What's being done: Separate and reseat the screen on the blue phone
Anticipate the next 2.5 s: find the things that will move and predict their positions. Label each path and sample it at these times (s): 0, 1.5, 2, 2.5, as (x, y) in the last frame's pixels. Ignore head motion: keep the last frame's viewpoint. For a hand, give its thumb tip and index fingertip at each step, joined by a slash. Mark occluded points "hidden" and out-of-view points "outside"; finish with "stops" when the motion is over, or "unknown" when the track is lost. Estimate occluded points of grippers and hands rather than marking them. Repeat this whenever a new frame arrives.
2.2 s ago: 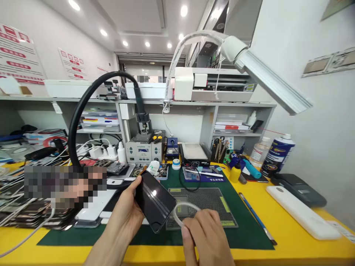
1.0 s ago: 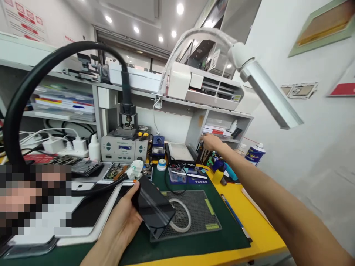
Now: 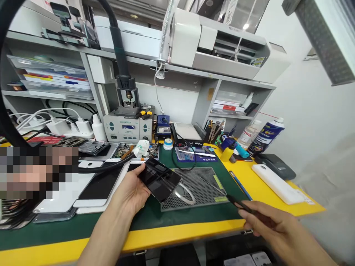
black-handled scissors: (230, 198) hidden hidden (208, 199)

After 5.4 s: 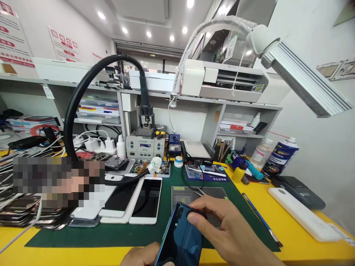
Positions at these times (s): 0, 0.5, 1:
blue phone with black screen: (181, 240) (177, 243) (175, 249)
right hand: (191, 215)/(187, 215) (180, 239)/(180, 215) (179, 207)/(180, 212)

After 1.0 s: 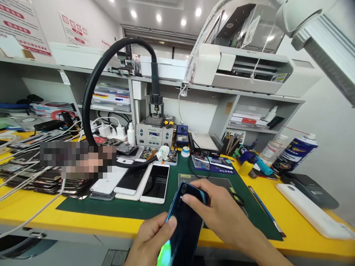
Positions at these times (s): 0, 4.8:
blue phone with black screen: (183, 225) (180, 188)
right hand: (187, 190)/(188, 195) (172, 216)/(200, 157)

